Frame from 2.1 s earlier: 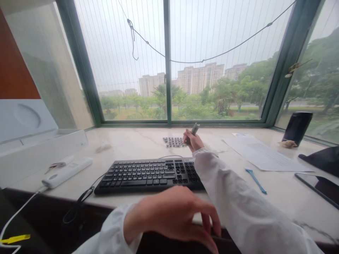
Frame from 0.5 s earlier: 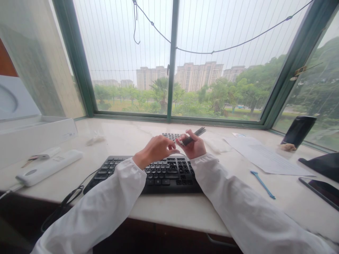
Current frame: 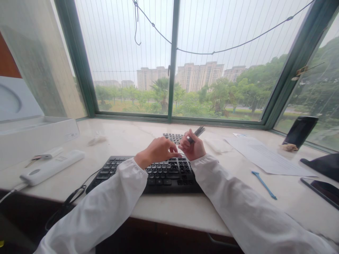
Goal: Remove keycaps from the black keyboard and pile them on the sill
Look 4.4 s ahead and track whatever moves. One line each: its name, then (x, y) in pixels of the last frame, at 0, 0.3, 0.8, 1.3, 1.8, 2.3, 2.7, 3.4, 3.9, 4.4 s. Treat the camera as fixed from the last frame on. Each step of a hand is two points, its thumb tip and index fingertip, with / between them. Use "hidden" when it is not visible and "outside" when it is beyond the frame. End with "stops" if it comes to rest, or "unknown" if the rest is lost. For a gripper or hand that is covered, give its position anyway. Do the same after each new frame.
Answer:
dark grey keycap prying tool: (195, 135) (198, 136) (201, 134) (201, 134) (197, 138) (189, 143) stops
black keyboard: (151, 174) (151, 174) (150, 174) (151, 174) (154, 168) stops
left hand: (181, 157)/(176, 155) (178, 175)/(179, 153) (175, 198)/(182, 157) (174, 196)/(184, 154) (173, 181)/(181, 150) (173, 169)/(174, 165) (173, 170)/(174, 164) (173, 169)/(174, 165) (176, 168)/(173, 165) (175, 168)/(173, 165)
right hand: (189, 128)/(188, 136) (191, 127)/(193, 139) (192, 128)/(196, 139) (192, 128)/(196, 139) (189, 130)/(193, 143) (180, 137)/(186, 149) stops

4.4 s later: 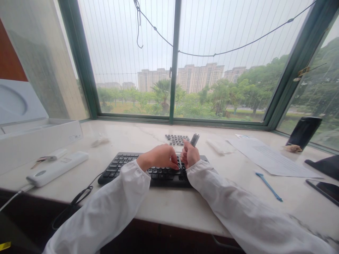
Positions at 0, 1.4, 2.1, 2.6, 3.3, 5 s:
dark grey keycap prying tool: (193, 144) (192, 143) (192, 143) (191, 143) (199, 146) (219, 169)
black smartphone: (325, 191) (325, 191) (325, 191) (325, 191) (325, 191) outside
left hand: (179, 169)/(177, 166) (177, 169)/(175, 166) (178, 169)/(176, 166) (178, 169)/(175, 166) (180, 162)/(173, 163) (179, 155)/(171, 155)
right hand: (183, 139)/(189, 150) (183, 139)/(188, 150) (182, 138)/(187, 149) (179, 138)/(187, 150) (200, 150)/(203, 148) outside

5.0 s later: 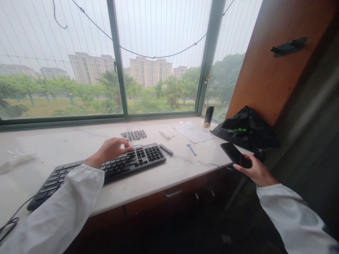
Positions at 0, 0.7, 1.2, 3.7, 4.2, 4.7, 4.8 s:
black smartphone: (236, 155) outside outside hidden (214, 145) (192, 141) (192, 141)
left hand: (134, 148)/(127, 151) (133, 149)/(126, 144) (132, 149)/(127, 143) (133, 150)/(129, 151) (132, 150)/(128, 152) (132, 161)/(131, 158) (131, 161)/(131, 158)
right hand: (235, 163)/(242, 154) outside outside unknown

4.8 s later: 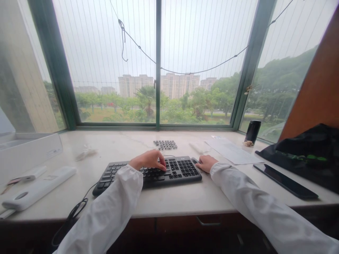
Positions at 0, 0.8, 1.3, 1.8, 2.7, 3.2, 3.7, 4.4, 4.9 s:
dark grey keycap prying tool: (197, 163) (176, 147) (176, 147) (177, 147) (175, 148) (179, 148) (176, 148) (167, 156) (165, 160)
right hand: (196, 164)/(201, 164) (173, 139)/(174, 147) (172, 141)/(174, 150) (168, 144)/(174, 152) (168, 147)/(171, 155) (171, 145)/(174, 152) (168, 146)/(171, 154) (162, 155)/(163, 161) (159, 160)/(160, 163)

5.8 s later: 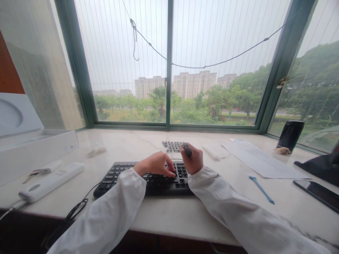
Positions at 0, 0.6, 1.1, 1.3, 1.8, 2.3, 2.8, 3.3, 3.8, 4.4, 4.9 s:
dark grey keycap prying tool: (188, 151) (186, 147) (176, 155) (180, 160) (178, 166) (178, 166) (178, 167) (178, 169) (179, 166) (183, 158) (183, 158)
right hand: (181, 149)/(185, 155) (181, 145)/(184, 154) (172, 159)/(177, 165) (175, 171)/(178, 171) (176, 178)/(179, 174) (176, 179)/(176, 173) (176, 179)/(177, 173) (176, 179)/(180, 174) (176, 176)/(183, 171) (179, 166)/(183, 164) (178, 165)/(183, 163)

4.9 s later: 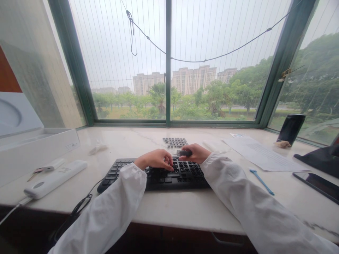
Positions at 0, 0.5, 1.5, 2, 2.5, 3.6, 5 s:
dark grey keycap prying tool: (184, 153) (185, 150) (191, 145) (190, 145) stops
small black keycap: hidden (174, 152) (167, 140) (164, 142) (164, 144) (164, 142) hidden
left hand: (173, 171)/(172, 167) (176, 162)/(175, 156) (166, 143)/(164, 142) (165, 144)/(163, 143) (166, 145)/(164, 143) (167, 142)/(164, 141) (175, 175)/(173, 175)
right hand: (179, 160)/(184, 158) (179, 157)/(184, 155) (194, 147)/(195, 148) (194, 147)/(194, 147) (195, 148)/(194, 148) (194, 147)/(194, 148) (180, 143)/(186, 154)

